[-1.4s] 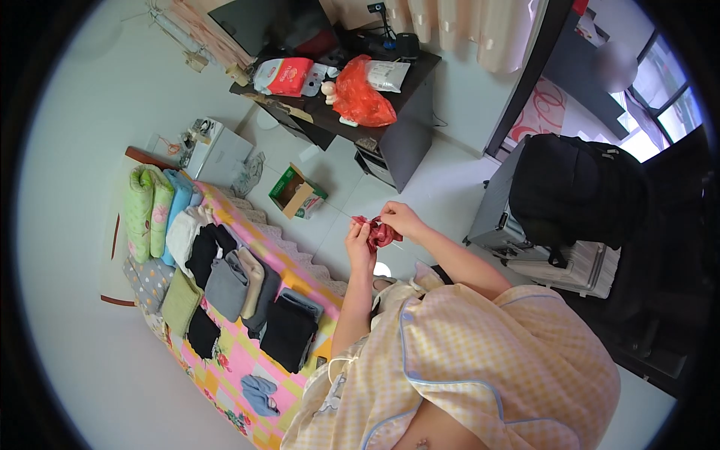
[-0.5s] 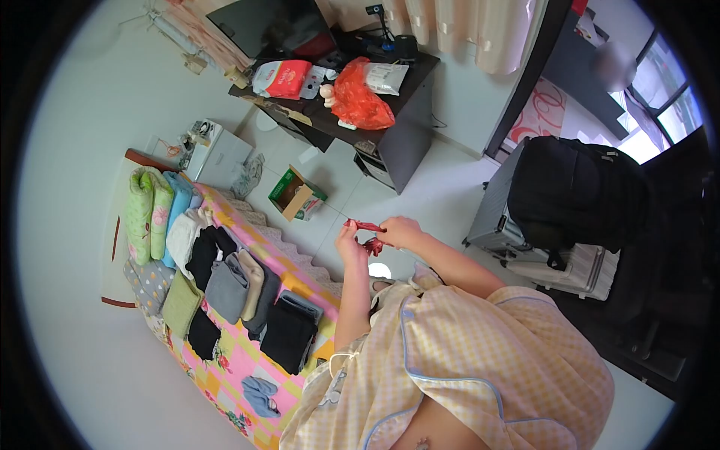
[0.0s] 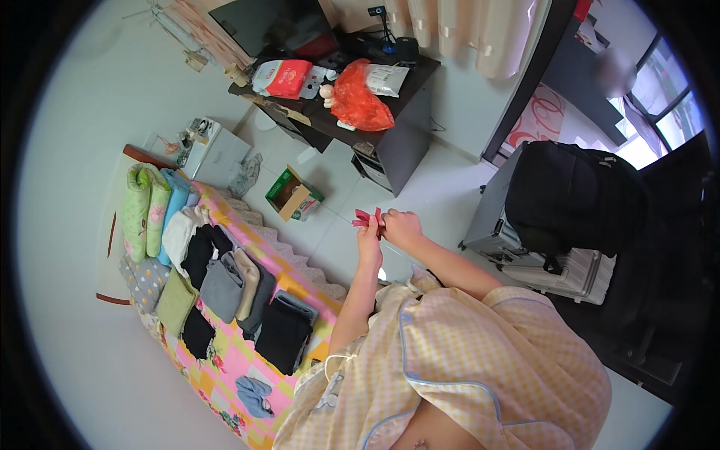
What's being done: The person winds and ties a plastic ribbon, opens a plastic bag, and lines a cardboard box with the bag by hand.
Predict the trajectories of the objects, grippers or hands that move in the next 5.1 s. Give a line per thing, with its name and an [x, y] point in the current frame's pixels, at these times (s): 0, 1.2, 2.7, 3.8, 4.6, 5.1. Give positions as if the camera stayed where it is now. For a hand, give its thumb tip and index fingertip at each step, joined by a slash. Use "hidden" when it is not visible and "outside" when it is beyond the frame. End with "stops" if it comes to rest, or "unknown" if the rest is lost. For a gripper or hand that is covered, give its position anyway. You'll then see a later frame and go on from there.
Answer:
dark red plastic ribbon bundle: [370, 220] [384, 229] [396, 242] [308, 219] [344, 158] hidden
left hand: [373, 217]/[383, 222] [374, 225]/[383, 235] [395, 245]/[392, 243] [305, 226]/[306, 224] [330, 166]/[331, 165] [332, 148]/[335, 145]
right hand: [384, 228]/[386, 224] [392, 236]/[391, 226] [404, 237]/[397, 234] [325, 220]/[323, 214] [359, 166]/[364, 164] [372, 157]/[373, 158]

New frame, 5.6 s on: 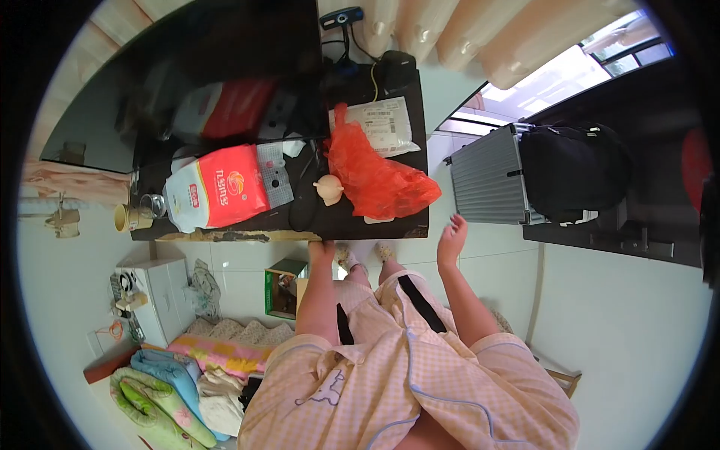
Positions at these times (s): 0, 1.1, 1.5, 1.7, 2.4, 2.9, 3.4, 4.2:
red plastic bag: [375, 177] [387, 189] [387, 210] [385, 224] [302, 226] [362, 225] [381, 266] [420, 299]
white mailer pouch: [381, 126] [381, 126] [381, 126] [381, 126] [410, 157] [400, 159] stops
left hand: [319, 230]/[320, 223] [389, 203]/[386, 187] [409, 251]/[414, 239] [404, 267]/[410, 253] [317, 265]/[305, 254] [383, 260]/[377, 237] [377, 324]/[374, 328] [413, 347]/[412, 342]
right hand: [447, 226]/[455, 216] [438, 224]/[433, 217] [455, 214]/[444, 203] [459, 195]/[438, 195] [418, 165]/[415, 162] [408, 179]/[405, 159] [425, 215]/[421, 210] [431, 259]/[419, 261]

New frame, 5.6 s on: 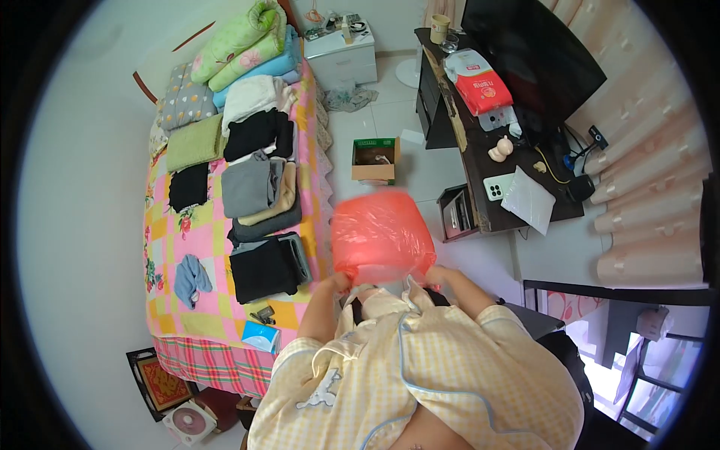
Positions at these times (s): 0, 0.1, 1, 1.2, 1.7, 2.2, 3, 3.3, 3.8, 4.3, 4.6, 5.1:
red plastic bag: [381, 236] [388, 252] [378, 158] [364, 135] [366, 120] [371, 119] [369, 115] [370, 158] [371, 158] [378, 161] [388, 165] [378, 139]
left hand: [351, 275]/[351, 274] [355, 277]/[353, 280] [339, 162]/[336, 151] [330, 142]/[328, 132] [336, 131]/[334, 129] [341, 123]/[339, 121] [366, 121]/[367, 115] [363, 156]/[363, 155] [362, 156]/[363, 154] [369, 160]/[369, 158] [378, 169]/[379, 169] [365, 135]/[367, 131]
right hand: [423, 281]/[421, 281] [426, 278]/[422, 278] [419, 166]/[419, 146] [404, 148]/[404, 127] [395, 134]/[399, 119] [399, 128]/[403, 114] [396, 120]/[396, 110] [393, 103]/[390, 97] [379, 148]/[382, 148] [388, 147]/[388, 147] [386, 148]/[386, 150] [399, 137]/[403, 139]

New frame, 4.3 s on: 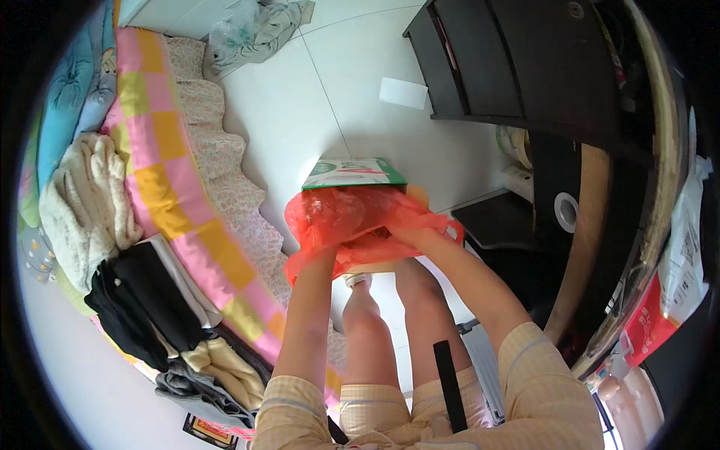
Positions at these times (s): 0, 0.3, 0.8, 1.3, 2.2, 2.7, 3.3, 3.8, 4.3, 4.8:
red plastic bag: [360, 228] [380, 221] [359, 215] [348, 218] [355, 233] [365, 231] [353, 217] [353, 209] [344, 212] [351, 215]
green cardboard box: [358, 208] [358, 208] [358, 208] [358, 208] [358, 208] [348, 217] [338, 198] [339, 193] [332, 187] [341, 199]
left hand: [336, 207]/[334, 196] [356, 203]/[354, 195] [324, 221]/[323, 199] [288, 184]/[300, 191] [319, 274]/[320, 271] [322, 282]/[319, 264] [287, 226]/[280, 219] [288, 230]/[279, 210] [277, 212]/[277, 192] [297, 213]/[291, 201]
right hand: [384, 213]/[380, 199] [380, 220]/[376, 212] [409, 188]/[416, 180] [403, 178]/[390, 184] [404, 264]/[402, 260] [415, 260]/[409, 252] [408, 225]/[410, 214] [412, 184]/[423, 165] [395, 198]/[381, 179] [380, 165]/[385, 166]

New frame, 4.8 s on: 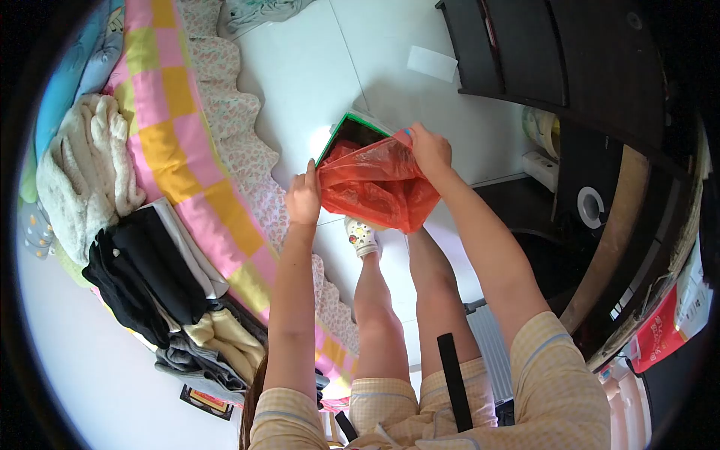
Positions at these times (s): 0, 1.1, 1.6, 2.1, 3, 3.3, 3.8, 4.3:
red plastic bag: [376, 183] [375, 195] [382, 201] [382, 199] [385, 196] [386, 191] [387, 192] [370, 199]
green cardboard box: [364, 165] [372, 196] [376, 205] [374, 203] [363, 191] [360, 187] [365, 180] [358, 180]
left hand: [317, 177]/[310, 165] [312, 205]/[298, 186] [310, 228]/[315, 231] [321, 236]/[326, 233] [332, 248]/[326, 245] [325, 227]/[324, 221] [315, 210]/[316, 208] [323, 203]/[318, 192]
right hand: [412, 133]/[416, 135] [414, 145]/[416, 143] [413, 244]/[413, 249] [414, 234]/[416, 229] [415, 212]/[418, 208] [409, 212]/[414, 212] [463, 190]/[463, 182] [349, 165]/[346, 159]

